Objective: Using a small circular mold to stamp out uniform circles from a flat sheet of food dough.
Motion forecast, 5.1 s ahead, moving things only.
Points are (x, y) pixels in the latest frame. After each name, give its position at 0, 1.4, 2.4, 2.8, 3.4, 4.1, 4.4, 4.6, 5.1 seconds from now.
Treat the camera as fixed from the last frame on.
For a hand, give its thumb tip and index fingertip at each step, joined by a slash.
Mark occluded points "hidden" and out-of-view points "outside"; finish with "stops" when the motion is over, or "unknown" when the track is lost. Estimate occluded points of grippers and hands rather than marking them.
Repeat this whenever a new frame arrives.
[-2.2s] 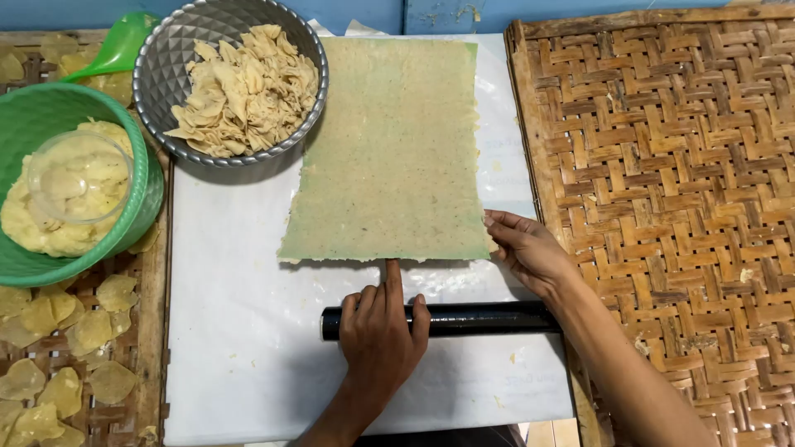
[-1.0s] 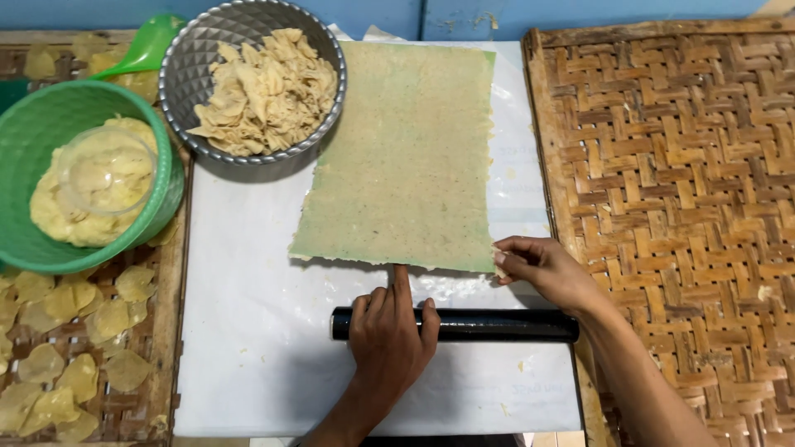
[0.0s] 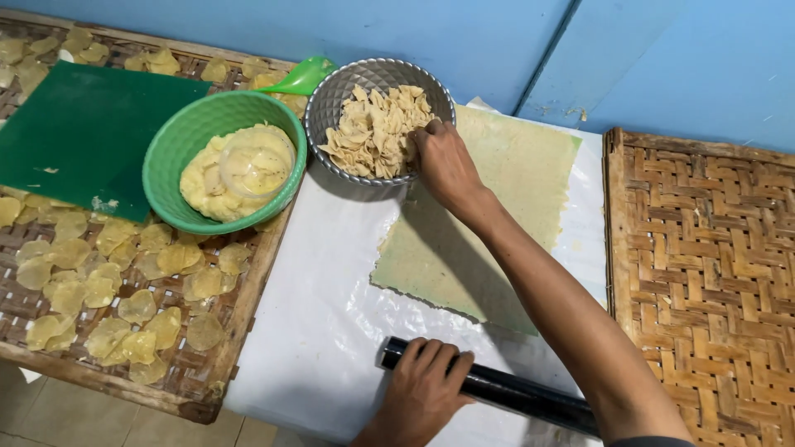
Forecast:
flat dough sheet on green board: (484, 217) (484, 217) (500, 221) (500, 227) (499, 223) (497, 218) (499, 215) (500, 218) (512, 274)
black rolling pin: (493, 386) (386, 299) (339, 294) stops
small translucent white circular mold: hidden hidden hidden (528, 401) (477, 357) (487, 349) (504, 358) (570, 359) (622, 435)
left hand: (479, 400)/(470, 355) (409, 316)/(379, 277) (407, 302)/(412, 289) (412, 282)/(416, 274) (402, 290)/(411, 290) (411, 229)/(415, 237) (418, 214)/(421, 221) (421, 216)/(422, 220) (431, 273)/(431, 283)
right hand: (418, 146)/(418, 146) (628, 403)/(644, 391) (595, 367)/(602, 353) (528, 379)/(509, 358) (479, 333)/(472, 328) (488, 322)/(481, 319) (502, 325)/(504, 323) (578, 330)/(603, 321) (604, 407)/(605, 384)

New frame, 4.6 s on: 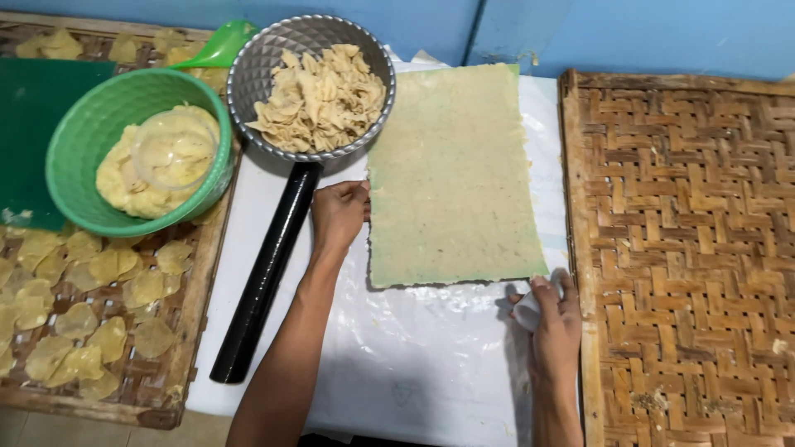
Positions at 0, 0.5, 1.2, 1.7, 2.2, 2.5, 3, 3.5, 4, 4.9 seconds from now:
flat dough sheet on green board: (451, 176) (466, 233) (460, 272) stops
small translucent white circular mold: (529, 310) (581, 376) (580, 377) (558, 363) (441, 246) (397, 194) (397, 190) (395, 188) (410, 179) (413, 184)
left hand: (368, 183)/(371, 187) (380, 243)/(384, 253) (294, 112)/(297, 103) (406, 166)/(390, 135) (368, 189)/(387, 177) (365, 188)/(389, 181) (371, 190)/(389, 179) (370, 187)/(389, 180) (373, 180)/(380, 178) (373, 177)/(369, 187)
right hand: (534, 281)/(560, 269) (561, 353)/(564, 330) (596, 348)/(582, 323) (591, 339)/(539, 327) (426, 261)/(452, 223) (393, 209)/(399, 175) (385, 200)/(412, 182) (389, 200)/(409, 185) (400, 192)/(411, 170) (406, 195)/(426, 177)

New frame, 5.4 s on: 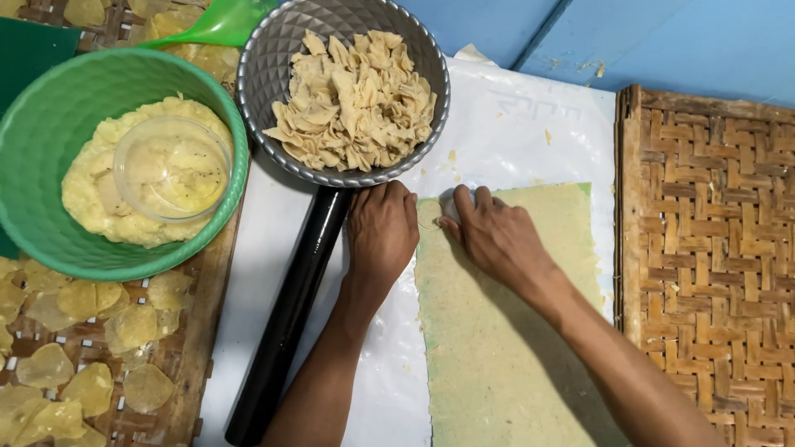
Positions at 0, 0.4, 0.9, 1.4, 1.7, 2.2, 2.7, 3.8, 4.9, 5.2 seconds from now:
small translucent white circular mold: (452, 207) (499, 202) (484, 203) (470, 200) (471, 199) (524, 207) (503, 194) (538, 191) (578, 199) (566, 190)
right hand: (444, 220)/(463, 205) (486, 216)/(503, 194) (477, 219)/(491, 188) (471, 213)/(479, 190) (469, 211)/(479, 189) (516, 223)/(530, 188) (494, 205)/(513, 195) (526, 197)/(547, 183) (564, 211)/(586, 183) (551, 196)/(577, 193)

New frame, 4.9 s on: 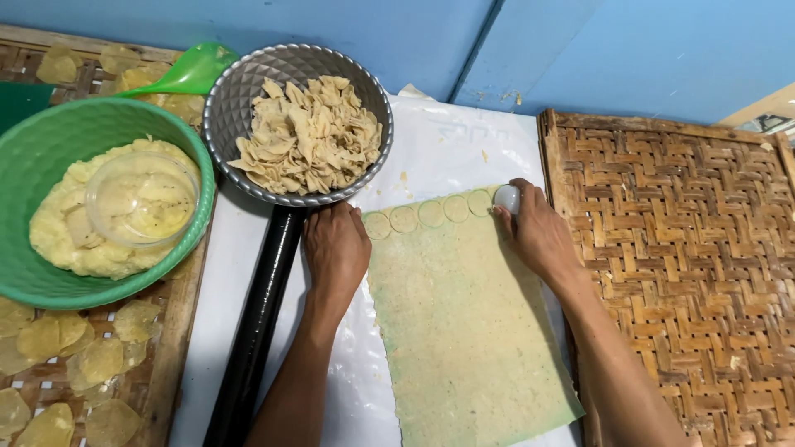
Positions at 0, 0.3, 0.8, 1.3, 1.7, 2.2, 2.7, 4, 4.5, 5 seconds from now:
small translucent white circular mold: (507, 199) (498, 193) (511, 189) (385, 256) (375, 253) (375, 253) (412, 249) (406, 247) (431, 240) (426, 237)
right hand: (496, 210)/(511, 185) (486, 200)/(507, 196) (504, 190)/(518, 184) (380, 273)/(388, 240) (367, 262)/(389, 238) (373, 268)/(382, 241) (403, 261)/(418, 233) (397, 255)/(408, 232) (422, 251)/(438, 228) (420, 248)/(434, 228)

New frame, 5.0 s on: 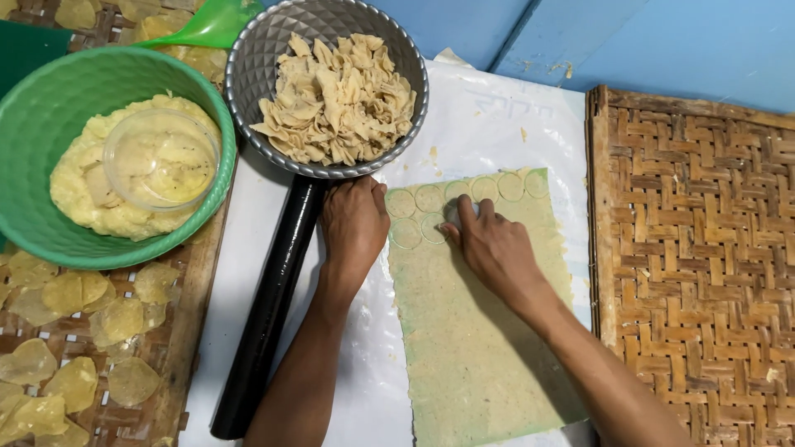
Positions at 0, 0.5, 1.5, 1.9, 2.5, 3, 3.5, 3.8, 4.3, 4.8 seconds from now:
small translucent white circular mold: (453, 216) (466, 221) (485, 216) (495, 217) (516, 214) (514, 217) (558, 221) (542, 213) (541, 208) (548, 216)
right hand: (446, 227)/(462, 207) (455, 233)/(472, 208) (479, 223)/(494, 208) (488, 229)/(497, 211) (504, 217)/(526, 208) (507, 222)/(521, 214) (543, 230)/(560, 211) (532, 220)/(546, 203) (531, 214)/(549, 207) (524, 219)/(548, 201)

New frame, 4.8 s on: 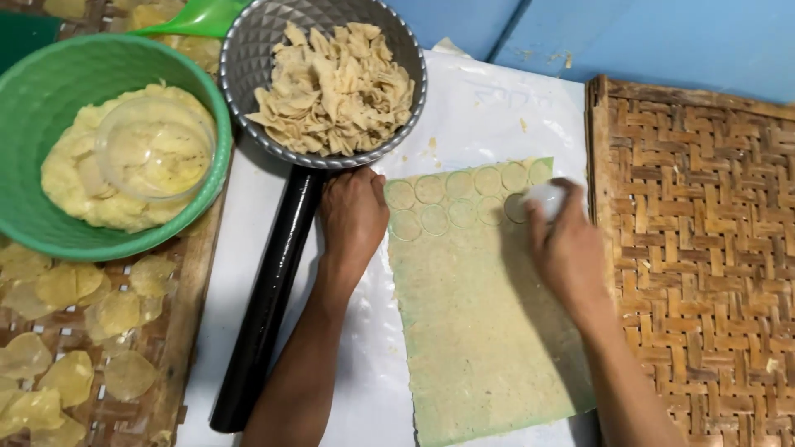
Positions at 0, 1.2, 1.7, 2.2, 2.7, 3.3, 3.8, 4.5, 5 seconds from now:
small translucent white circular mold: (544, 201) (397, 252) (402, 253) (432, 247) (426, 243) (449, 246) (459, 242) (457, 239) (496, 241)
right hand: (521, 204)/(545, 187) (396, 264)/(407, 238) (393, 267)/(408, 240) (423, 259)/(436, 229) (421, 257)/(435, 231) (440, 262)/(456, 231) (448, 252)/(468, 228) (448, 250)/(467, 231) (484, 252)/(503, 231)

